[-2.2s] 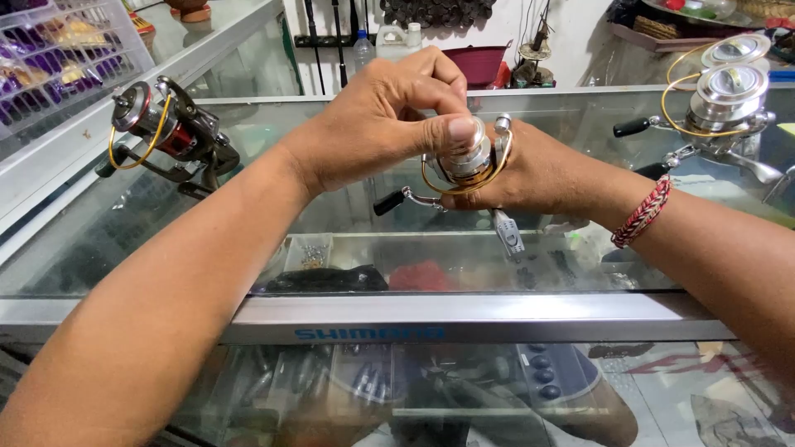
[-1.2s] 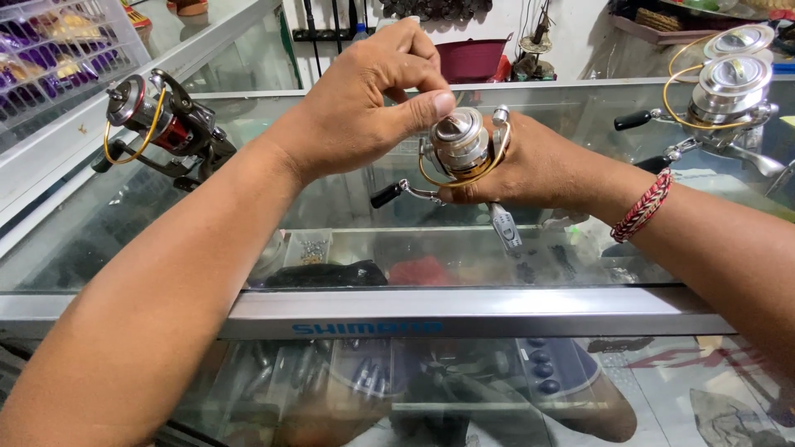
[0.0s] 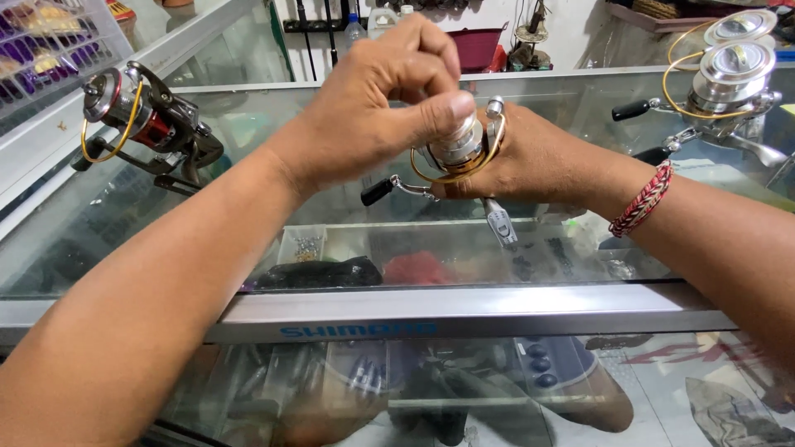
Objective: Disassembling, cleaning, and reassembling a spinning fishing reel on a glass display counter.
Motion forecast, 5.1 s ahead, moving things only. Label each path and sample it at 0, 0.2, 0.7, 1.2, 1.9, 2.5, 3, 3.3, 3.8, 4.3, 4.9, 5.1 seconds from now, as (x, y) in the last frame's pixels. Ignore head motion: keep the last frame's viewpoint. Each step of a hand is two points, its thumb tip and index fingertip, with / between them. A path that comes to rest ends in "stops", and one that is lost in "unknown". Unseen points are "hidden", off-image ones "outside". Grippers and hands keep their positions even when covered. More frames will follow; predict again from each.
left hand: (472, 106)/(449, 135) (458, 92)/(453, 111) (460, 93)/(454, 114) (458, 106)/(417, 125) (445, 95)/(414, 118) (454, 100)/(437, 116) (451, 101)/(451, 103) (445, 121)/(460, 102) (463, 144)/(445, 97) (460, 126)/(455, 101) (441, 101)/(398, 124) (449, 125)/(464, 108)
right hand: (432, 193)/(466, 167) (430, 193)/(451, 165) (430, 193)/(464, 167) (431, 195)/(460, 163) (430, 194)/(442, 167) (435, 181)/(460, 168) (438, 190)/(458, 169) (438, 190)/(451, 170) (436, 186)/(469, 168) (450, 196)/(485, 179) (459, 203)/(477, 182) (460, 204)/(467, 182)

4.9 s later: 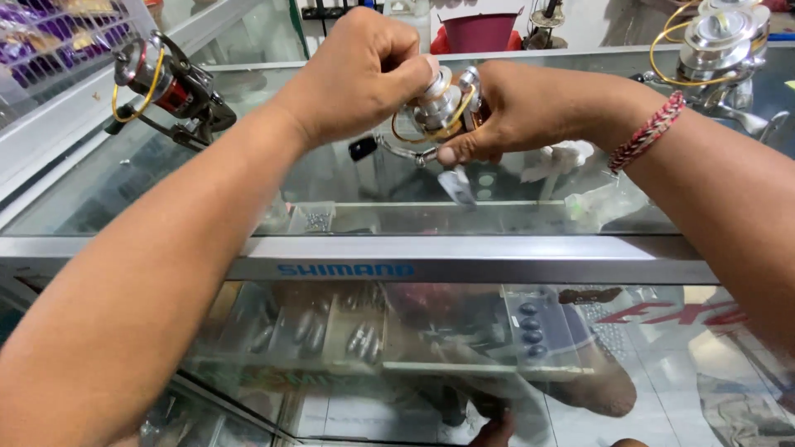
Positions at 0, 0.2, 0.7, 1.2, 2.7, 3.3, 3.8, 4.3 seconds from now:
silver spinning reel with gold bail: (440, 110) (439, 111) (452, 113) (455, 116) (457, 129) (451, 125) (467, 111) (462, 109)
round silver drag knob: (434, 81) (426, 81) (430, 73) (420, 60) (424, 45) (426, 39) (336, 114) (306, 134)
left hand: (425, 66)/(384, 86) (426, 83)/(443, 70) (432, 97)/(455, 76) (439, 71)/(440, 71) (421, 69)/(446, 64) (420, 71)/(423, 61) (339, 118)/(327, 123) (288, 118)/(333, 111)
right hand: (443, 164)/(461, 146) (442, 164)/(451, 145) (455, 166)/(506, 149) (456, 168)/(486, 143) (456, 174)/(483, 151) (451, 171)/(464, 145) (464, 156)/(495, 145) (475, 156)/(482, 142)

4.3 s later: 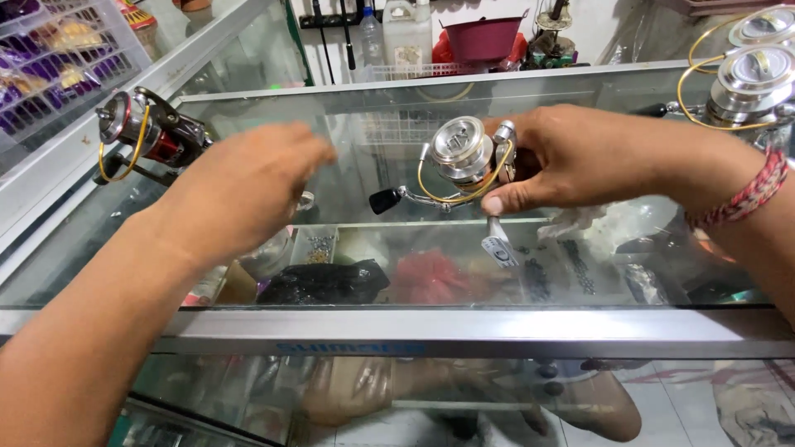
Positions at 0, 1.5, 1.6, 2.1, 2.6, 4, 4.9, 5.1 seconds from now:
silver spinning reel with gold bail: (468, 159) (447, 162) stops
left hand: (281, 172)/(330, 159) (459, 204)/(443, 133) (460, 202)/(444, 133) (464, 205)/(445, 137) (461, 203)/(441, 141) (460, 204)/(444, 140) (460, 204)/(443, 145) (459, 205)/(442, 147)
right hand: (484, 212)/(490, 192) (484, 205)/(510, 201) (486, 205)/(518, 193) (494, 206)/(503, 197) (483, 203)/(492, 193) (530, 162)/(470, 125) (527, 162)/(468, 136) (536, 170)/(475, 131)

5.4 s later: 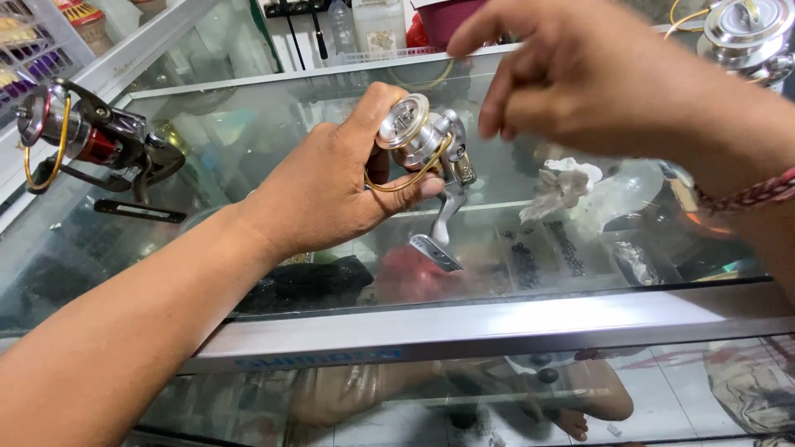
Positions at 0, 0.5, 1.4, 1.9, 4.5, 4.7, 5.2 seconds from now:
left hand: (439, 188)/(414, 120) (439, 183)/(406, 117) (434, 178)/(406, 117) (438, 182)/(407, 116) (434, 183)/(410, 100) (436, 186)/(422, 92) (434, 186)/(420, 96)
right hand: (525, 120)/(452, 71) (487, 163)/(513, 178) (462, 181)/(493, 188) (483, 165)/(452, 130) (593, 154)/(595, 132) (497, 183)/(509, 161) (473, 173)/(479, 152)

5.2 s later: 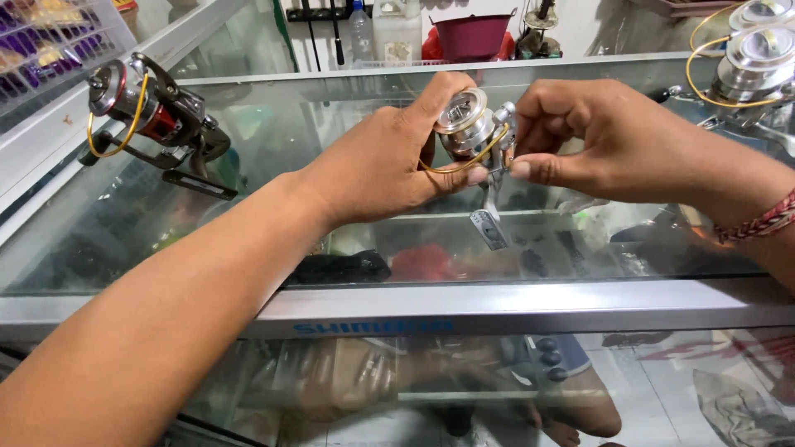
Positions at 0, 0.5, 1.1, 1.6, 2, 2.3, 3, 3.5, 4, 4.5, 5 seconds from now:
right hand: (515, 171)/(520, 153) (524, 155)/(509, 120) (523, 168)/(501, 109) (509, 178)/(499, 119) (510, 178)/(512, 161) (510, 174)/(517, 162) (508, 182)/(517, 169) (506, 182)/(517, 158) (510, 183)/(519, 161) (507, 177)/(513, 166) (512, 181)/(516, 151)

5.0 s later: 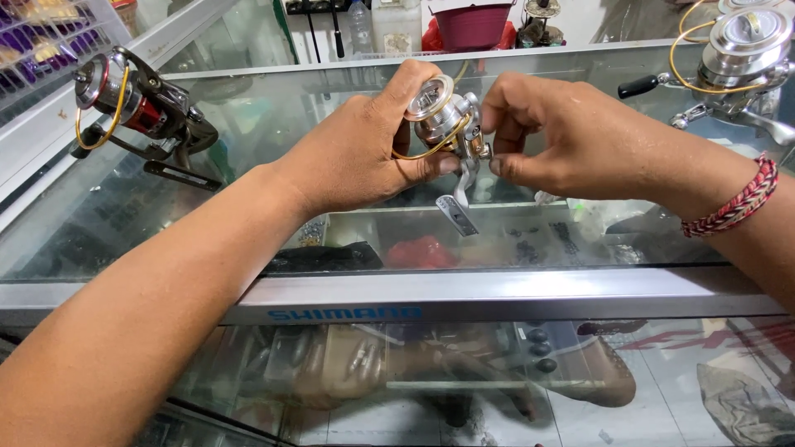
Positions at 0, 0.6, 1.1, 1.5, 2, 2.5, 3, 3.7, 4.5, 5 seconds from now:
right hand: (490, 169)/(494, 140) (485, 167)/(495, 149) (487, 171)/(496, 147) (489, 168)/(494, 147) (484, 163)/(493, 156) (483, 162)/(493, 153) (482, 164)/(494, 153) (483, 164)/(496, 156) (487, 157)/(489, 154) (487, 151)/(494, 112)

